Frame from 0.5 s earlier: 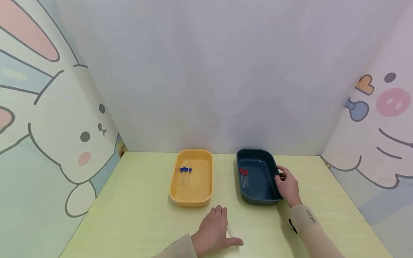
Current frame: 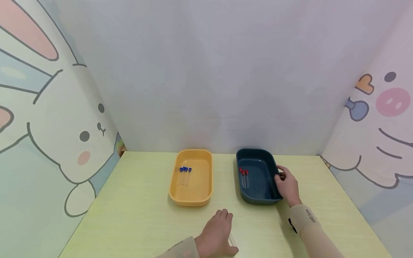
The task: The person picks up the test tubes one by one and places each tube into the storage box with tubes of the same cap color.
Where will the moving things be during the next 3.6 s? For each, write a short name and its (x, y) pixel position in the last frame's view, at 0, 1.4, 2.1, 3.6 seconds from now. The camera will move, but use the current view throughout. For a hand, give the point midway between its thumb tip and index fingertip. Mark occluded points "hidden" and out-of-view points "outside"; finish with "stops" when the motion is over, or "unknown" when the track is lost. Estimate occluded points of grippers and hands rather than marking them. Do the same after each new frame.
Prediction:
red-capped test tube: (232, 238) (247, 180) (253, 175) hidden
left hand: (235, 238) (252, 184) (258, 178) unknown

